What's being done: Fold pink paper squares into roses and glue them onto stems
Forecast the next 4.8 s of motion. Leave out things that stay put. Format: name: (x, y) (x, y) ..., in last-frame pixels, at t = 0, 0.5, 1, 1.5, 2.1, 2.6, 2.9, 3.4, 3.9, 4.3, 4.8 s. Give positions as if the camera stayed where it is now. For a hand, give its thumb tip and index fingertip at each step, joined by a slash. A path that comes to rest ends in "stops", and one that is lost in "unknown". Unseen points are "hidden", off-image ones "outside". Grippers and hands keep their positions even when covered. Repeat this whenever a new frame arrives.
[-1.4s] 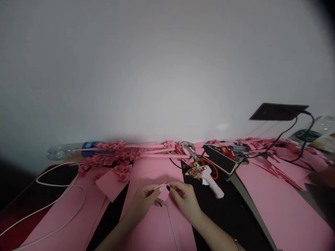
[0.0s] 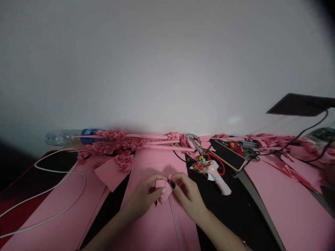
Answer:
small folded pink paper: (164, 190) (167, 197) (169, 203) (170, 202) (170, 201) (167, 196) (166, 194) (169, 197) (169, 199) (169, 194) (169, 192)
left hand: (166, 190)/(167, 185) (167, 198)/(169, 185) (170, 203)/(171, 173) (171, 204)/(170, 175) (168, 203)/(170, 178) (169, 198)/(169, 196) (170, 195)/(164, 197) (170, 199)/(168, 199) (169, 200)/(166, 201) (169, 195)/(168, 195) (171, 194)/(170, 199)
right hand: (173, 186)/(169, 183) (171, 187)/(177, 198) (167, 192)/(162, 189) (167, 193)/(168, 191) (169, 192)/(167, 194) (171, 194)/(162, 194) (170, 193)/(160, 192) (176, 183)/(175, 186) (171, 188)/(179, 200) (170, 185)/(167, 189) (174, 181)/(168, 187)

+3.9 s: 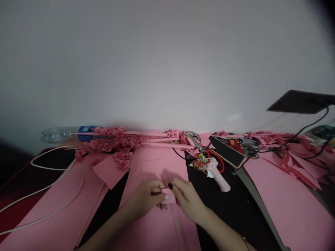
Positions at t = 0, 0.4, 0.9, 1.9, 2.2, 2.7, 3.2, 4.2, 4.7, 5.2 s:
small folded pink paper: (169, 196) (169, 191) (169, 189) (163, 186) (169, 196) (170, 195) (167, 183) (168, 184) (168, 185) (167, 191)
left hand: (168, 197)/(166, 198) (168, 192)/(168, 192) (170, 191)/(169, 196) (169, 185)/(166, 190) (169, 196)/(169, 201) (170, 193)/(169, 199) (165, 183)/(170, 183) (169, 181)/(168, 190) (167, 188)/(169, 191) (167, 191)/(166, 197)
right hand: (170, 185)/(178, 197) (169, 182)/(166, 186) (174, 178)/(167, 184) (173, 186)/(162, 185) (170, 184)/(173, 192) (171, 184)/(177, 193) (174, 181)/(174, 182) (172, 181)/(171, 186) (172, 181)/(172, 186) (167, 186)/(168, 191)

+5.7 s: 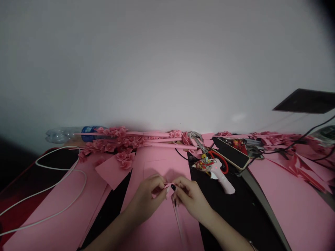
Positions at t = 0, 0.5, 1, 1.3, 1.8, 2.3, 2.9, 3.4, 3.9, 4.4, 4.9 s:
left hand: (166, 188)/(163, 197) (168, 188)/(164, 187) (166, 187)/(165, 185) (167, 188)/(165, 187) (169, 190)/(167, 191) (168, 193)/(168, 192) (164, 195)/(171, 192) (165, 193)/(165, 190) (166, 195)/(167, 205) (167, 197)/(167, 205) (163, 200)/(167, 206)
right hand: (171, 186)/(170, 192) (174, 186)/(175, 194) (174, 184)/(176, 181) (175, 182)/(177, 191) (174, 186)/(179, 197) (177, 192)/(177, 201) (178, 193)/(178, 202) (175, 198)/(176, 205) (175, 197)/(177, 204) (175, 199)/(177, 205) (174, 202)/(176, 206)

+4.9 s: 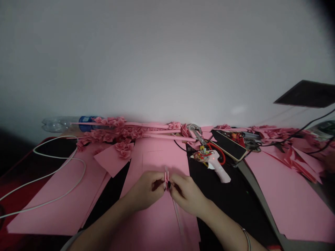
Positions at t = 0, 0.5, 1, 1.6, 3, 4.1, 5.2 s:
left hand: (161, 188)/(165, 193) (163, 185)/(165, 192) (159, 188)/(163, 193) (168, 181)/(164, 191) (170, 185)/(169, 191) (171, 188)/(166, 194) (173, 186)/(163, 196)
right hand: (172, 189)/(174, 192) (173, 186)/(172, 193) (172, 187)/(174, 192) (170, 183)/(173, 193) (168, 180)/(174, 190) (165, 190)/(167, 199) (168, 191)/(166, 204)

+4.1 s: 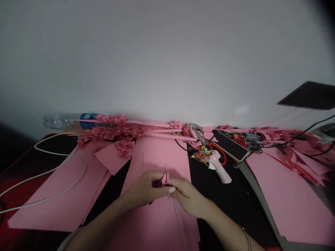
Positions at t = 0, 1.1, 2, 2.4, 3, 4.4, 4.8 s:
left hand: (172, 188)/(167, 193) (174, 186)/(164, 195) (170, 173)/(164, 188) (169, 174)/(163, 186) (169, 175)/(163, 186) (169, 171)/(163, 180) (172, 176)/(163, 182)
right hand: (166, 189)/(168, 199) (169, 190)/(167, 203) (167, 184)/(167, 190) (172, 180)/(164, 166) (173, 176)/(177, 183) (175, 177)/(177, 185) (174, 176)/(173, 182)

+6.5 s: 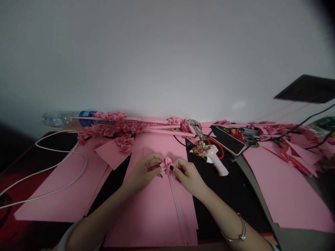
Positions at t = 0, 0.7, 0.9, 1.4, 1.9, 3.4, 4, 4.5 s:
left hand: (165, 167)/(164, 166) (169, 173)/(166, 171) (169, 173)/(165, 171) (169, 173)/(163, 168) (167, 170)/(163, 166) (169, 165)/(165, 162) (170, 170)/(167, 161) (170, 176)/(167, 170)
right hand: (171, 166)/(174, 173) (171, 169)/(175, 177) (171, 170)/(175, 177) (171, 170)/(175, 176) (173, 169)/(172, 166) (171, 170)/(167, 166) (173, 169)/(168, 163) (172, 168)/(172, 166)

